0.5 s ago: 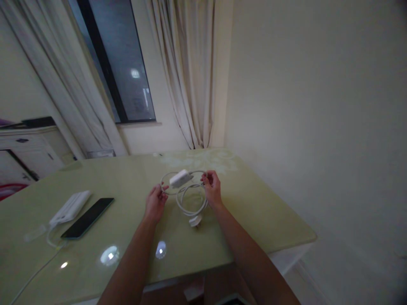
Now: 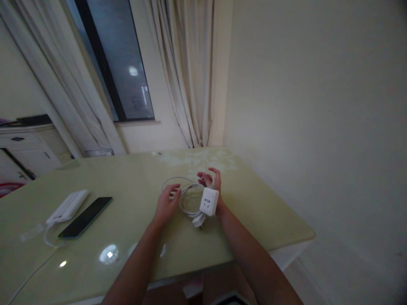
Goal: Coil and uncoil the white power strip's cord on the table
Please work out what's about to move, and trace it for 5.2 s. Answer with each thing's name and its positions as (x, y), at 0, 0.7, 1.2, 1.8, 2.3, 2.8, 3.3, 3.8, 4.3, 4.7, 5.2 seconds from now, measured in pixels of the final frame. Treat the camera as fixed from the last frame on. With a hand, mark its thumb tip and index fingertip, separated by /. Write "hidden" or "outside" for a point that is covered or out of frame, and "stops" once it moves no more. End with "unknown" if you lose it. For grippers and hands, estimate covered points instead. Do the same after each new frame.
white power strip with cord: (209, 202) (189, 203) (184, 198) (213, 172) (200, 176) (193, 180) (191, 184) (188, 186) (187, 189) (188, 193) (146, 183)
left hand: (181, 192)/(179, 185) (164, 186)/(161, 184) (159, 186)/(155, 182) (163, 187)/(165, 181) (171, 191)/(176, 182) (186, 198)/(194, 202) (171, 186)/(170, 183) (180, 191)/(186, 188) (165, 185)/(171, 183) (168, 190)/(166, 192) (154, 182)/(155, 184)
right hand: (204, 174)/(209, 171) (197, 174)/(190, 183) (183, 191)/(184, 182) (213, 168)/(216, 170) (198, 175)/(204, 172) (194, 180)/(198, 180) (192, 182)/(195, 184) (190, 187)/(196, 180) (187, 189)/(192, 184) (198, 178)/(201, 181) (214, 173)/(214, 170)

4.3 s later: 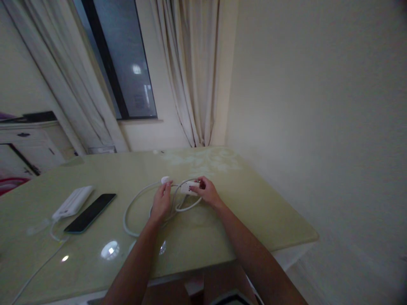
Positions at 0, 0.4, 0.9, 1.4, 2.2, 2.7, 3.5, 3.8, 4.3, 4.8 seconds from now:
white power strip with cord: (189, 188) (191, 192) (149, 181) (182, 180) (214, 180) (212, 182) (216, 192) (208, 184) (212, 188) (216, 172)
left hand: (168, 184)/(174, 182) (171, 189)/(169, 190) (158, 180)/(158, 182) (179, 192)/(181, 182) (160, 190)/(156, 182) (154, 196)/(145, 191) (159, 188)/(159, 185) (162, 182)/(163, 182) (177, 188)/(181, 185) unknown
right hand: (190, 187)/(195, 184) (201, 177)/(204, 181) (217, 172)/(217, 169) (181, 197)/(176, 192) (189, 187)/(186, 176) (180, 192)/(177, 178) (182, 191)/(176, 188) (183, 188)/(178, 187) (189, 182)/(182, 181) (205, 161)/(201, 167)

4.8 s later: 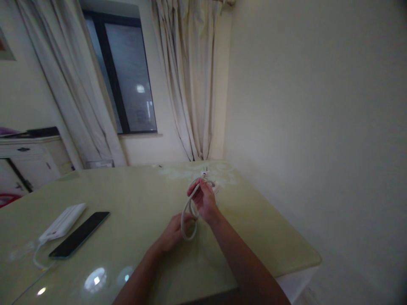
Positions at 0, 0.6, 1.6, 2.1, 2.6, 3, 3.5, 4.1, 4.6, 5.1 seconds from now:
white power strip with cord: (212, 188) (274, 158) (174, 205) (165, 203) (165, 206) (168, 204) (171, 207) (174, 208) (180, 212) (181, 211)
right hand: (202, 177)/(198, 183) (249, 124)/(240, 127) (199, 189)/(196, 189) (184, 204)/(185, 205) (182, 207)/(191, 205) (185, 200)/(191, 202) (186, 202)/(192, 203) (186, 203)/(193, 205) (197, 195)/(203, 201) (202, 191)/(207, 200)

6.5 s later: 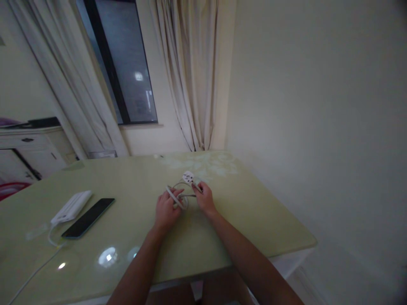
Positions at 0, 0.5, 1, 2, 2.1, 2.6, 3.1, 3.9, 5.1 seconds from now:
white power strip with cord: (178, 198) (174, 199) (165, 194) (154, 201) (154, 201) (161, 196) (177, 202) (178, 198) (182, 195)
left hand: (180, 200)/(183, 190) (176, 201)/(173, 196) (160, 190)/(161, 195) (144, 188)/(148, 189) (143, 189)/(147, 190) (146, 187)/(147, 186) (169, 189)/(169, 188) (151, 187)/(158, 187) (171, 190)/(178, 196)
right hand: (193, 184)/(198, 191) (181, 203)/(181, 198) (191, 187)/(191, 189) (224, 176)/(221, 181) (221, 175)/(218, 179) (225, 173)/(219, 175) (196, 185)/(187, 191) (182, 198)/(178, 193) (188, 199)/(181, 190)

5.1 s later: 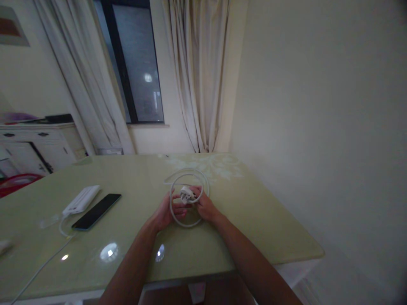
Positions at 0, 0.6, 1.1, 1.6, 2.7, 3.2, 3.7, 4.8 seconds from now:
white power strip with cord: (186, 196) (167, 182) (160, 183) (156, 177) (20, 104) outside (137, 168) (169, 169)
left hand: (176, 190)/(182, 197) (168, 188)/(168, 185) (165, 185)/(167, 183) (158, 176)/(163, 174) unknown
right hand: (192, 200)/(186, 191) (205, 192)/(201, 185) (216, 176)/(210, 181) (212, 177)/(206, 183) (339, 41)/(291, 78) (297, 8)/(286, 12) (200, 154)/(202, 168) (196, 185)/(197, 186)

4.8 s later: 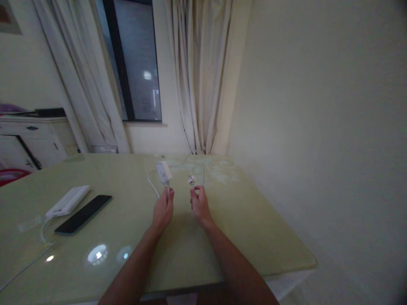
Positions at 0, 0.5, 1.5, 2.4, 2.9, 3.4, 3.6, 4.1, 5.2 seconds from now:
white power strip with cord: (164, 172) (190, 182) (192, 181) (186, 199) (185, 216) (190, 214) (190, 216) (190, 220) (226, 216)
left hand: (172, 192)/(175, 194) (184, 198)/(187, 207) (191, 207)/(188, 188) (176, 195)/(180, 192) (168, 190)/(178, 193) (173, 190)/(185, 192) (173, 189)/(183, 192) (167, 188)/(177, 194) unknown
right hand: (191, 189)/(192, 190) (185, 196)/(185, 197) (194, 186)/(189, 197) (180, 197)/(181, 198) (186, 195)/(189, 198) (185, 195)/(188, 196) (183, 197)/(187, 197) (182, 200)/(181, 197) (204, 199)/(204, 200)

